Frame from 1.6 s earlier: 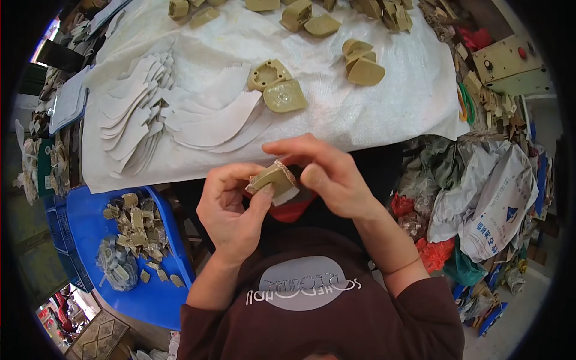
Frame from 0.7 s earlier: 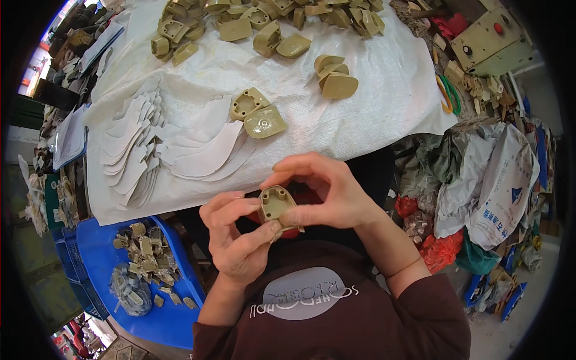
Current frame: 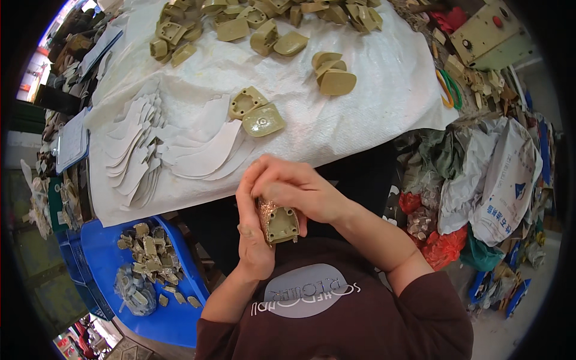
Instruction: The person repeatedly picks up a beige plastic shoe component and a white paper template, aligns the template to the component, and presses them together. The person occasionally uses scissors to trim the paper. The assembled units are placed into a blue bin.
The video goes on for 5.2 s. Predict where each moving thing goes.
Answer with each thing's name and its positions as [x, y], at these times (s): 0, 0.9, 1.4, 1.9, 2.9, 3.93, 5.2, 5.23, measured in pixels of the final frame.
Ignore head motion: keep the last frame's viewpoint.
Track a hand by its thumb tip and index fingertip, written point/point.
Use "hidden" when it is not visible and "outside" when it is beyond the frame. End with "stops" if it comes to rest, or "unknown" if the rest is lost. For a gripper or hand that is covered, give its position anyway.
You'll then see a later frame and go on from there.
beige plastic shoe heel: [280, 222] [259, 199] [268, 200] [279, 206] [204, 213] hidden hidden hidden
beige plastic shoe heel: [264, 121] [264, 121] [264, 121] [264, 121] [264, 121] [264, 121] [315, 117] [315, 119]
curved white strip with glitter face: hidden hidden hidden hidden hidden [203, 155] [214, 137] [216, 140]
left hand: [244, 222]/[253, 167] [225, 202]/[241, 162] [283, 216]/[258, 180] [281, 218]/[263, 188] [220, 215]/[186, 208] [186, 170]/[177, 147] [218, 148]/[229, 132] [218, 149]/[228, 132]
right hand: [265, 192]/[259, 199] [277, 194]/[257, 172] [281, 186]/[271, 175] [282, 179]/[274, 183] [295, 337]/[278, 330] [234, 155]/[230, 156] [321, 108]/[322, 101] [322, 109]/[323, 102]

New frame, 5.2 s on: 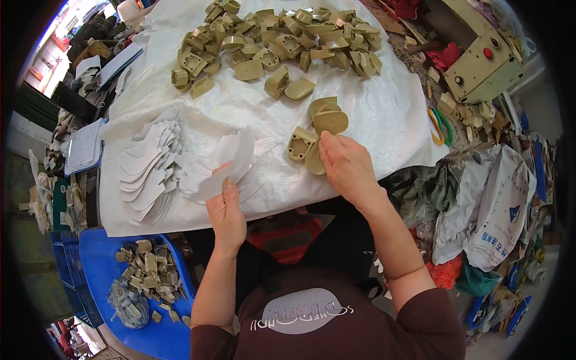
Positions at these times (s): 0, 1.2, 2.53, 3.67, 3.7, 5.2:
beige plastic shoe heel: [316, 158] [339, 164] [282, 226] [294, 223] [294, 225] [281, 221]
curved white strip with glitter face: [229, 171] [259, 196] [258, 217] [283, 228] [284, 229] [291, 216]
left hand: [230, 180]/[239, 165] [246, 199]/[262, 182] [248, 232]/[258, 204] [283, 228]/[276, 217] [284, 230]/[277, 220] [278, 232]/[277, 231]
right hand: [323, 149]/[324, 143] [340, 175]/[342, 155] [287, 218]/[290, 213] [289, 236]/[287, 219] [288, 238]/[286, 221] [300, 225]/[284, 211]

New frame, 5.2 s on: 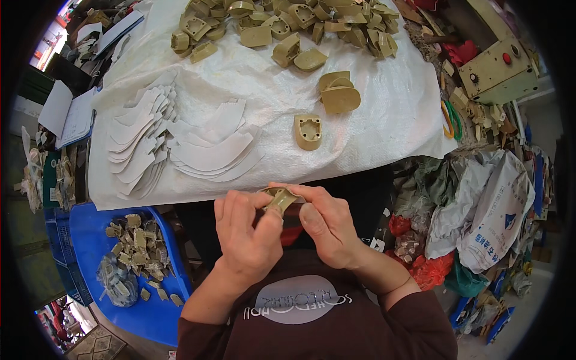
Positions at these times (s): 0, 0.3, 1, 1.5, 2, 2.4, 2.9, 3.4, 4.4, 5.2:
beige plastic shoe heel: [281, 201] [288, 217] [282, 200] [286, 200] [285, 214] [288, 218] [271, 206] [267, 203] [292, 203] [259, 186]
curved white strip with glitter face: [292, 195] [301, 210] [294, 210] [298, 198] [273, 199] [280, 199] [263, 185] [256, 184] [301, 184] [252, 177]
left hand: [277, 212]/[276, 211] [287, 224]/[275, 227] [284, 206]/[273, 200] [287, 212]/[278, 209] [272, 209]/[274, 165] [257, 223]/[266, 163] [258, 201]/[250, 165] [233, 212]/[246, 159] [298, 210]/[285, 188] [262, 193]/[259, 153]
right hand: [303, 207]/[284, 190] [300, 214]/[287, 187] [290, 202]/[292, 190] [299, 217]/[292, 183] [286, 235]/[282, 187] [284, 203]/[274, 194] [288, 215]/[265, 185] [298, 204]/[285, 169] [312, 176]/[292, 180] [380, 148]/[382, 136]

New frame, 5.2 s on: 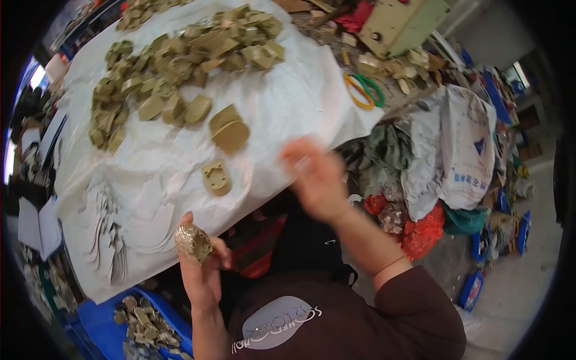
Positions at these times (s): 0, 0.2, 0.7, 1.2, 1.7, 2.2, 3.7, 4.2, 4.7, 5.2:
beige plastic shoe heel: [194, 243] [197, 240] [201, 253] [192, 258] [195, 258] [195, 255] [185, 271] hidden hidden hidden
curved white strip with glitter face: [186, 238] [186, 226] [185, 243] [177, 253] [182, 256] [180, 254] [173, 264] hidden hidden hidden
scissors with green and orange handles: [360, 88] [360, 88] [381, 80] [262, 236] [254, 240] [255, 234] [313, 195] [332, 84] [330, 88] [330, 88]
left hand: [196, 249]/[187, 214] [174, 247]/[193, 213] [188, 271]/[192, 222] [186, 277]/[182, 229] [196, 277]/[181, 231] [195, 274]/[182, 230] [177, 285]/[182, 244] [143, 336]/[129, 340] [156, 267]/[141, 253] [164, 256]/[146, 239]
right hand: [290, 164]/[289, 151] [369, 85]/[377, 80] [388, 81]/[395, 61] [286, 252]/[269, 208] [278, 253]/[261, 219] [271, 244]/[259, 218] [314, 206]/[306, 178] [345, 84]/[341, 70] [167, 226]/[155, 222] [169, 223]/[167, 221]

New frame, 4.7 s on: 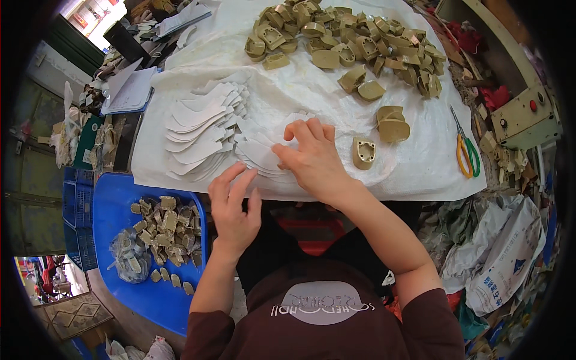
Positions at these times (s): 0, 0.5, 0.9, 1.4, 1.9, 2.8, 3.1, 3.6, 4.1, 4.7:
beige plastic shoe heel: [364, 152] [364, 152] [364, 152] [359, 156] [355, 159] [343, 212] [339, 208] [334, 199] [331, 195] [331, 214]
curved white strip with glitter face: [268, 155] [271, 151] [270, 145] [357, 127] [307, 181] [313, 192] [311, 193] [315, 191] [320, 200] [322, 209]
left hand: [247, 191]/[247, 170] [259, 187]/[258, 161] [265, 184]/[267, 157] [290, 197]/[283, 165] [300, 183]/[311, 166] [305, 201]/[325, 187] [306, 202]/[327, 194] [301, 197]/[309, 186] [318, 205]/[319, 188] [338, 218]/[326, 213]
right hand: [288, 163]/[282, 152] [291, 161]/[290, 159] [284, 162]/[287, 160] [358, 159]/[359, 151] [350, 166]/[362, 149] [344, 209]/[357, 203] [341, 207]/[353, 201] [345, 208]/[347, 197] [340, 207]/[340, 195] [335, 226]/[335, 211]

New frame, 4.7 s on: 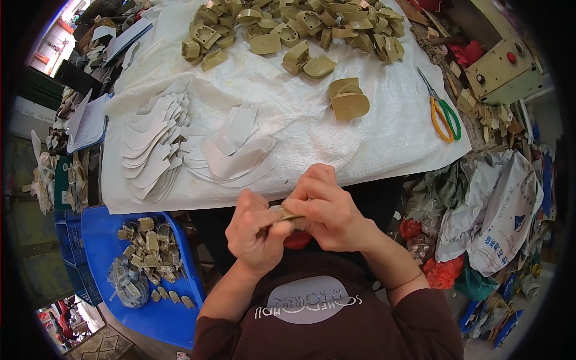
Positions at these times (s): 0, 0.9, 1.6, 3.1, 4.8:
beige plastic shoe heel: [288, 214] [298, 209] [302, 215] [309, 197] [289, 197]
curved white strip with glitter face: [277, 211] [309, 197] [313, 215] [294, 194] [282, 194]
left hand: [298, 217]/[282, 215] [297, 222]/[297, 222] [302, 222]/[293, 228] [287, 232]/[280, 176] [301, 228]/[263, 164]
right hand: [298, 224]/[291, 211] [329, 199]/[308, 194] [310, 224]/[294, 187] [308, 222]/[312, 166] [294, 210]/[302, 174]

